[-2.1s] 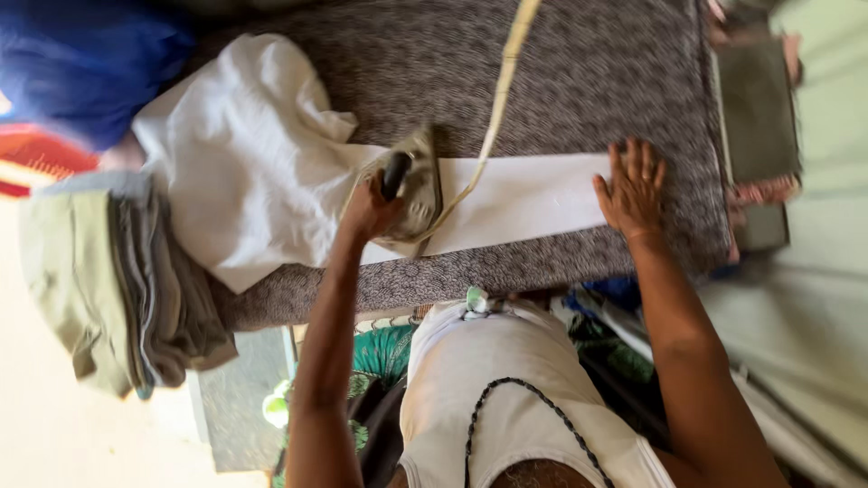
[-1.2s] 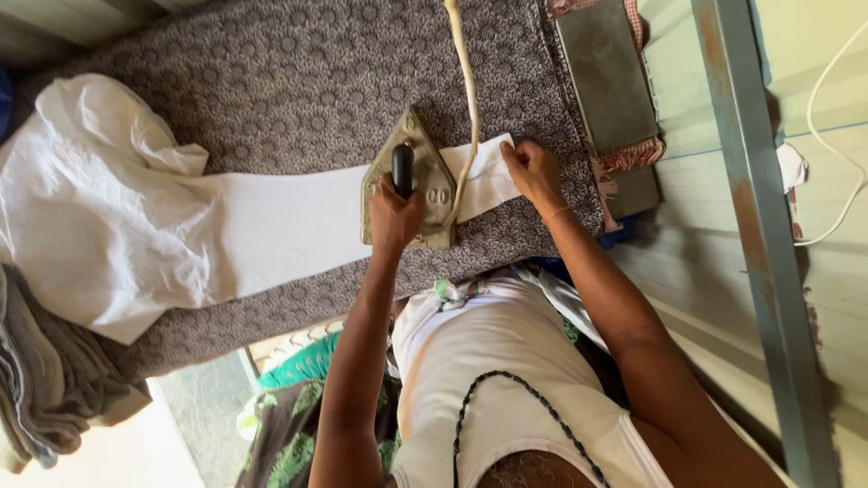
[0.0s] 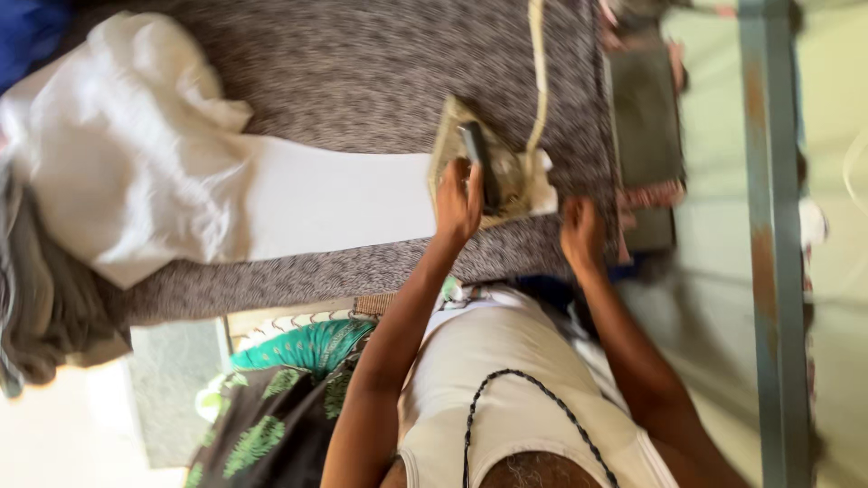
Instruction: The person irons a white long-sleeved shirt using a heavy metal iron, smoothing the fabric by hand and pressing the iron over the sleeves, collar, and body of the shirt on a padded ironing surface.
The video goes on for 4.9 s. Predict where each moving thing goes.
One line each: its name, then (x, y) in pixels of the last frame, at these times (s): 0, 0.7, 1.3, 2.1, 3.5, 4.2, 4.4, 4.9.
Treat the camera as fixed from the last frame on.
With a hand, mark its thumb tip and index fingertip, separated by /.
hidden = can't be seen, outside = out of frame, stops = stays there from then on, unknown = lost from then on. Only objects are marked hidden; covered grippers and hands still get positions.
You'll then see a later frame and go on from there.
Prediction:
heavy metal iron with black handle: (475, 165) (451, 154) (524, 182) (525, 33) (470, 31) stops
white long-sleeved shirt: (156, 160) (156, 160) (156, 160) (156, 160) (112, 183) (173, 204) (179, 228) (179, 228)
left hand: (476, 169)/(466, 166) (318, 186)/(276, 176) (329, 187)/(287, 174) (330, 215)/(306, 206) (118, 290)/(107, 281) (250, 137)/(235, 124) (403, 190)/(390, 162) (412, 201)/(390, 163)
right hand: (567, 201)/(571, 205) (466, 104)/(465, 133) (527, 201)/(535, 189) (551, 68)/(562, 36) (490, 68)/(495, 67) (543, 183)/(554, 155) (424, 211)/(435, 177) (530, 75)/(553, 35)

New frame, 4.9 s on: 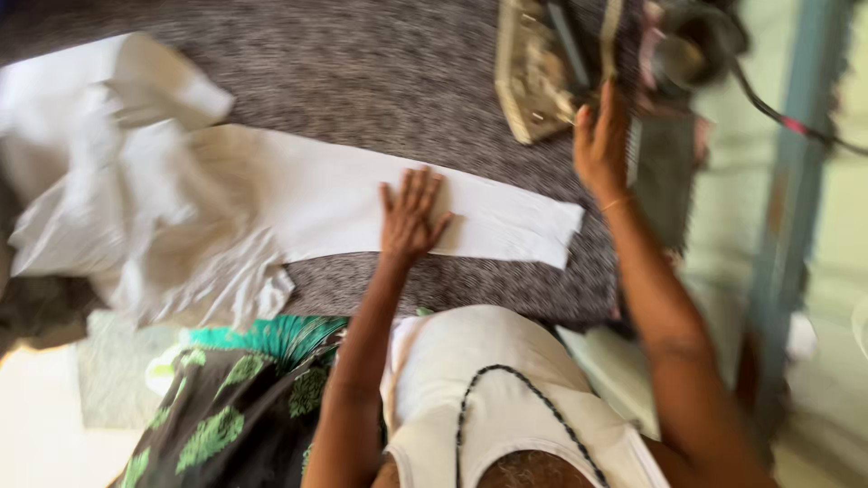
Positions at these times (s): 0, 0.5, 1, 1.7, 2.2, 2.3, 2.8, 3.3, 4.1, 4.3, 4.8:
heavy metal iron with black handle: (545, 68) (547, 92) (528, 230) (436, 205) (313, 210) (258, 206) (225, 170) (263, 224) (311, 203) (350, 228) (464, 208)
left hand: (449, 210)/(432, 170) (455, 195)/(436, 153) (441, 187)/(426, 151) (284, 201)/(267, 180) (207, 180)/(190, 143) (210, 184)/(197, 150) (254, 296)/(216, 285) (209, 336)/(178, 325) (311, 193)/(311, 182) (347, 239)/(360, 227) (477, 215)/(471, 201)
right hand: (584, 114)/(610, 84) (575, 23)/(571, 48) (547, 202)/(548, 206) (441, 173)/(466, 178) (310, 214)/(338, 207) (249, 200)/(272, 185) (203, 129)/(243, 152) (265, 186)/(279, 207) (513, 216)/(537, 185) (513, 230)/(538, 200) (535, 245)/(550, 219)

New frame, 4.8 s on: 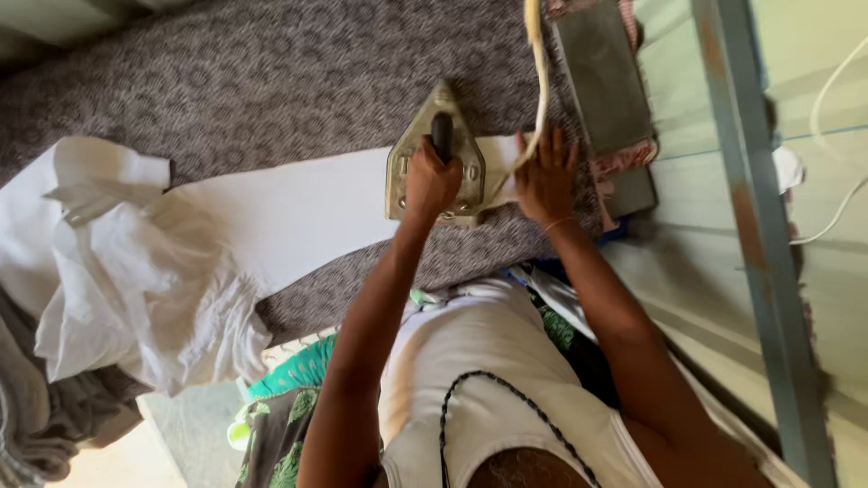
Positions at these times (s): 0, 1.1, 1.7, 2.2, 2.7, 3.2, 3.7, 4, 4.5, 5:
heavy metal iron with black handle: (435, 160) (441, 136) (504, 190) (487, 106) (513, 164) (441, 200) (379, 213) (351, 225) (464, 194) (603, 195)
left hand: (451, 161)/(440, 150) (304, 203)/(258, 196) (302, 221)/(254, 217) (303, 239)/(273, 236) (312, 248)/(328, 238) (267, 267)/(278, 271) (264, 273)/(279, 274) (262, 271)/(276, 272) (280, 269)/(289, 273) (291, 271)/(285, 277)
right hand: (519, 166)/(523, 135) (448, 94)/(454, 118) (496, 212)/(506, 183) (481, 69)/(486, 83) (508, 147)/(510, 149) (429, 205)/(442, 185) (369, 222)/(385, 197) (333, 217)/(362, 214) (455, 166)/(472, 173) (641, 180)/(619, 200)

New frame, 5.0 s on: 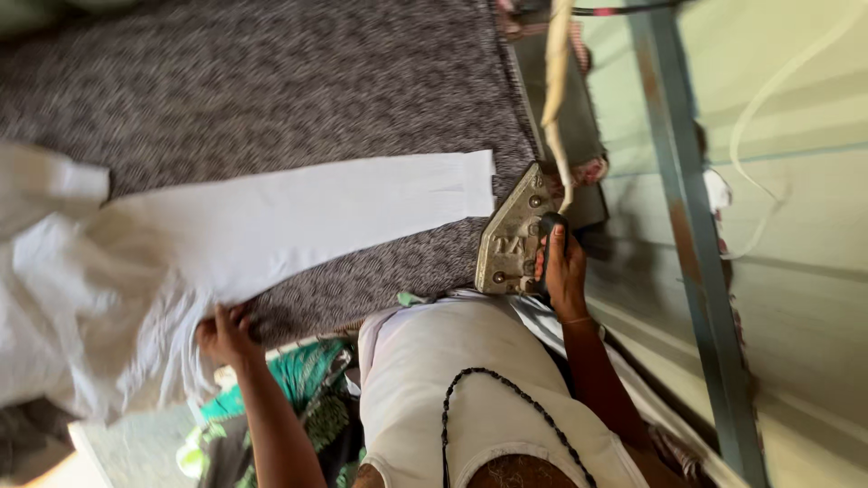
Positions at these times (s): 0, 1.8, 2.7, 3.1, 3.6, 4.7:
heavy metal iron with black handle: (523, 237) (536, 113) stops
white long-sleeved shirt: (129, 291) (193, 236) (90, 365) (91, 413) (147, 363) (227, 129)
left hand: (217, 305)/(210, 311) (342, 258)/(323, 231) (134, 458)/(146, 420) (160, 442)/(140, 418) (252, 344)/(245, 322) (196, 310)/(146, 309)
right hand: (557, 224)/(542, 242) (403, 249)/(436, 256) (223, 355)/(206, 358) (277, 281)/(277, 273) (332, 298)/(323, 291) (164, 130)/(91, 54)

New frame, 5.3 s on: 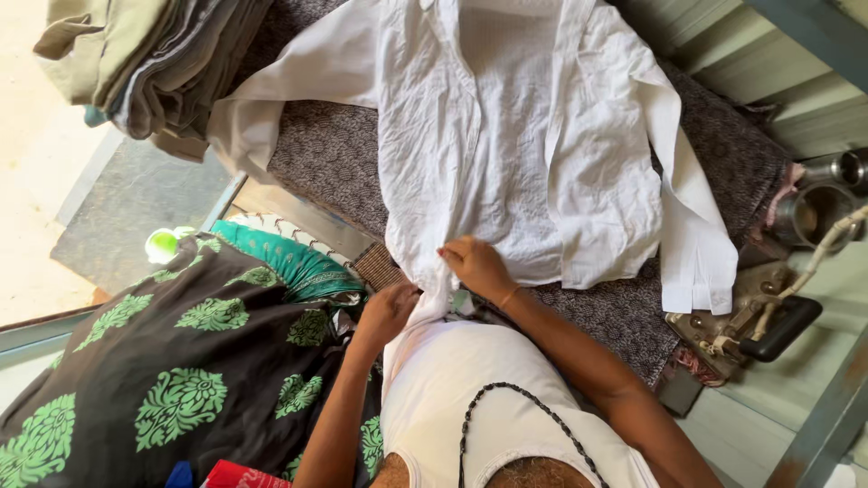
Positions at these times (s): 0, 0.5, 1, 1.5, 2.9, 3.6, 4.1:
white long-sleeved shirt: (515, 142) (529, 138) (518, 166) (516, 169) (564, 219) outside (516, 106)
left hand: (416, 298)/(412, 288) (425, 266)/(424, 262) (377, 265)/(385, 262) (371, 275)/(379, 271) (355, 245)/(369, 245) (107, 81)/(126, 53) (547, 266)/(545, 248)
right hand: (442, 254)/(451, 256) (456, 234)/(467, 223) (564, 243)/(608, 222) (592, 231)/(626, 218) (671, 163)/(665, 156) outside (688, 27)/(691, 16)

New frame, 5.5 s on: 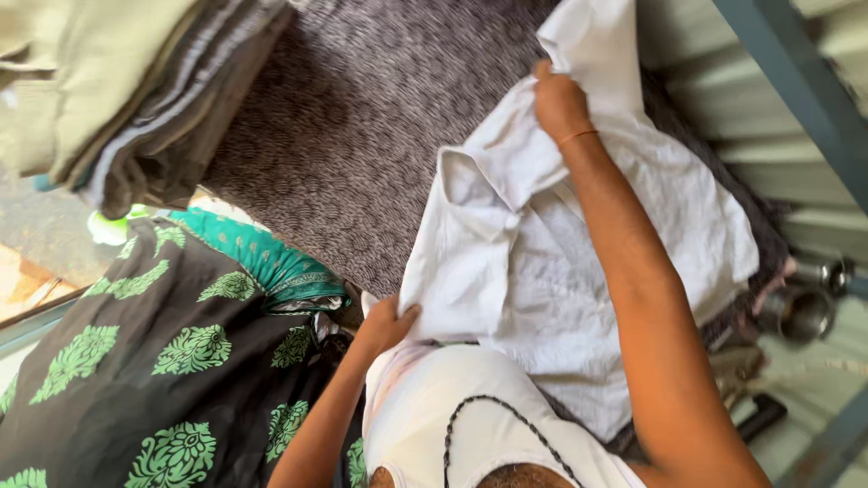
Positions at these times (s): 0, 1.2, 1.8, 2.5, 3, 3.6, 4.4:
heavy metal iron with black handle: (739, 393) (739, 393) (739, 393) (739, 393) (739, 393) (744, 406) (653, 386)
white long-sleeved shirt: (570, 244) (510, 196) (523, 204) (510, 207) (491, 207) stops
left hand: (421, 307)/(406, 301) (591, 388)/(590, 380) (606, 431)/(613, 420) (590, 410)/(601, 395) (576, 347)/(580, 307) (670, 452)/(687, 414) (533, 331)/(548, 311)
right hand: (548, 56)/(550, 45) (710, 298)/(707, 299) (784, 238)/(798, 230) (640, 357)/(652, 348) (585, 357)/(602, 340) (792, 449)/(806, 445) (711, 406)/(688, 411)

